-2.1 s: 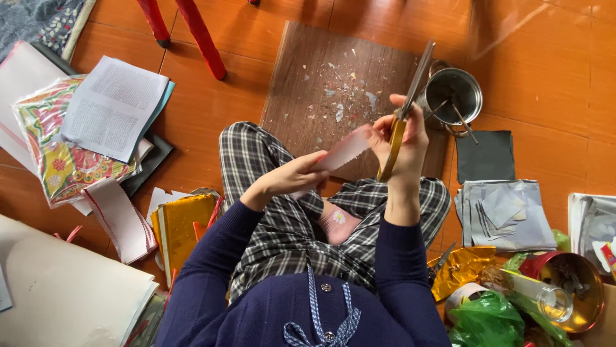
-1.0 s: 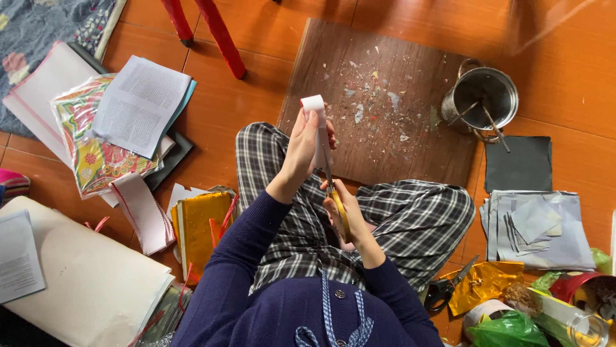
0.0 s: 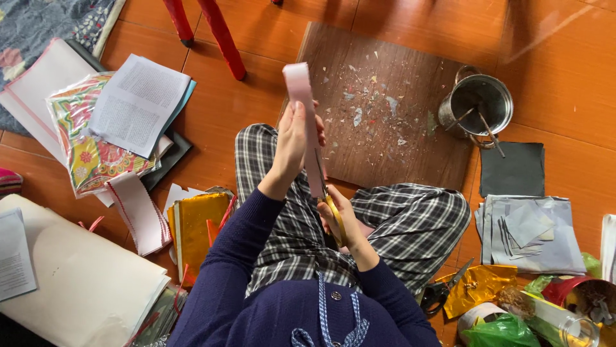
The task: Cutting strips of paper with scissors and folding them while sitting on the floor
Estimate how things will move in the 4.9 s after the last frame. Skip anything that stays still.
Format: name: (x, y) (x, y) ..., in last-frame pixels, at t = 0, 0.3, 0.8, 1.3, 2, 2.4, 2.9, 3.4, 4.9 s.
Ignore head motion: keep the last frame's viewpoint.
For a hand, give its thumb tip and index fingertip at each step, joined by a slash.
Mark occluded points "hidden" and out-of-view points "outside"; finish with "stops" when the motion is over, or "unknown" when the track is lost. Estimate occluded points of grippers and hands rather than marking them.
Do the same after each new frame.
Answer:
gold-handled scissors: (327, 199) (329, 197) (332, 192) (332, 188) (335, 184) (336, 185) (338, 186) (348, 182) (339, 183)
pale pink paper strip: (307, 127) (313, 138) (321, 155) (323, 162) (330, 170) (332, 171) (331, 176) (334, 164) (340, 120)
left hand: (298, 102)/(316, 105) (301, 104)/(320, 108) (309, 102)/(328, 109) (315, 109)/(333, 114) (333, 125)/(333, 120) (337, 135)/(332, 134) (338, 135)/(333, 135) (345, 149)/(346, 148) (338, 99)/(351, 108)
right hand: (318, 203)/(313, 196) (321, 202)/(318, 197) (326, 194)/(320, 181) (321, 192)/(320, 186) (325, 186)/(324, 180) (326, 181)/(328, 174) (323, 183)/(328, 182) (336, 176)/(336, 178) (327, 190)/(330, 178)

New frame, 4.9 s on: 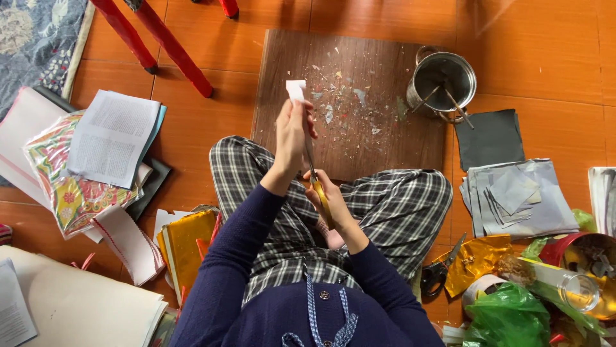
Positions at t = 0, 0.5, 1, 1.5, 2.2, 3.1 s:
gold-handled scissors: (315, 182) (319, 181) (318, 187) (322, 187) (316, 189) (329, 165)
pale pink paper strip: (302, 120) (308, 122) (301, 131) (310, 143) (303, 154) (184, 165)
left hand: (296, 100)/(310, 107) (299, 111)/(316, 118) (289, 104)/(306, 110) (304, 119)/(306, 119) (302, 143)/(299, 144) (179, 146)/(180, 149)
right hand: (303, 190)/(306, 178) (305, 183)/(307, 174) (302, 189)/(304, 186) (307, 182)/(310, 183) (293, 192)/(294, 187) (312, 166)/(312, 165)

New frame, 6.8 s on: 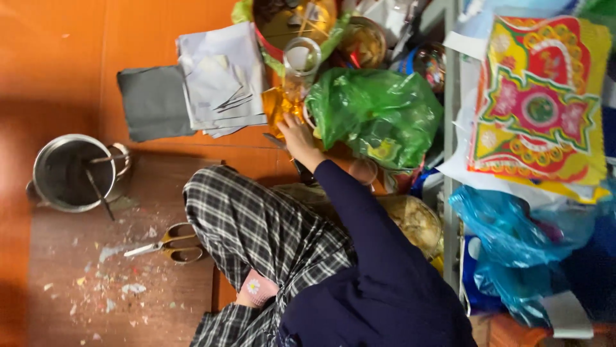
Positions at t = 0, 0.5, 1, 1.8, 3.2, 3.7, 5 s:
clear plastic jar: (299, 69) (299, 69) (299, 69) (303, 75) outside outside outside
right hand: (283, 131)/(277, 122) (294, 144)/(300, 145) (298, 148)/(299, 152) (302, 88)/(303, 63) outside outside outside

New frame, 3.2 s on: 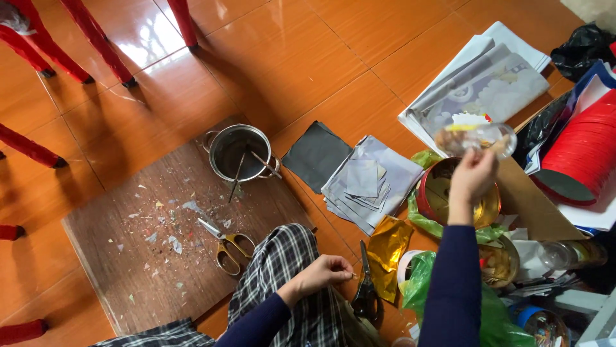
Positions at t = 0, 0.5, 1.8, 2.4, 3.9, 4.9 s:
clear plastic jar: (476, 141) (487, 184) (494, 184) (452, 180) stops
small red tin of gold scraps: (497, 262) (497, 262) (497, 262) (497, 262) (339, 171) (317, 158)
green plastic bag: (452, 304) (452, 304) (452, 304) (452, 304) (452, 304) (477, 329)
left hand: (352, 276)/(352, 276) outside (332, 248)/(333, 246) (332, 246)/(333, 243) (320, 247)/(322, 244) (321, 247)/(324, 242)
right hand: (474, 150)/(476, 154) (486, 188)/(493, 187) (483, 187)/(492, 190) (475, 218)/(493, 212) (334, 198)/(334, 197) (401, 274)/(419, 254)

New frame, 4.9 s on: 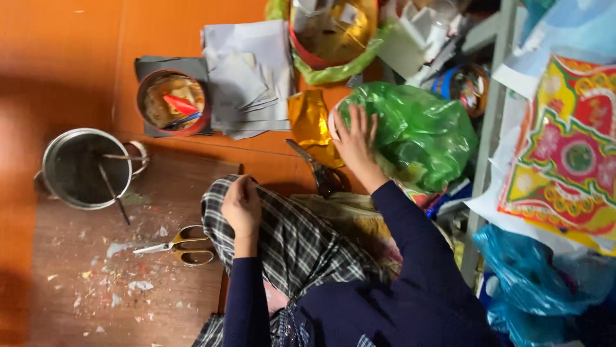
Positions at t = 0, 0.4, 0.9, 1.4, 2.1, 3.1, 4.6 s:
green plastic bag: (414, 133) (419, 130) (423, 131) (414, 136) (344, 136) hidden hidden
white round tin of craft tools: (339, 120) (339, 120) (339, 120) (339, 120) hidden (359, 121) (238, 91)
right hand: (335, 139)/(334, 111) (398, 121)/(414, 92) (467, 95)/(465, 72) (432, 139)/(436, 112) (365, 88)/(346, 55) (372, 142)/(366, 134) (250, 119)/(249, 116)

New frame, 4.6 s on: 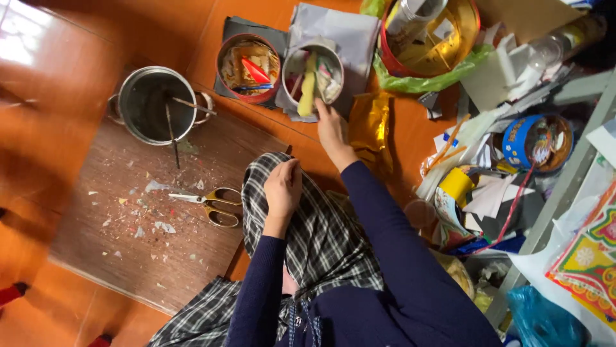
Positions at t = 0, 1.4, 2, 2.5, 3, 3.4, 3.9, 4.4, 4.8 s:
blue round tin of paper cutouts: (537, 142) (537, 142) (536, 137) (520, 132) (370, 109) (371, 101) stops
creased white paper sheet: (489, 81) (489, 81) (489, 81) (489, 81) (489, 81) (489, 81) (489, 81) (492, 56) (536, 77)
left hand: (298, 165)/(298, 161) (295, 177)/(302, 171) (284, 174)/(294, 163) (286, 171)/(292, 156) (283, 174)/(286, 166) (286, 172)/(280, 161) (292, 168)/(292, 163) (288, 169)/(287, 166) (286, 178)/(286, 172)
right hand: (317, 106)/(315, 104) (445, 209)/(461, 214) (500, 151)/(527, 141) (490, 150)/(497, 147) (363, 140)/(364, 142) (359, 135)/(359, 123) (448, 100)/(447, 96) (496, 72)/(499, 58) (555, 97)/(585, 89)

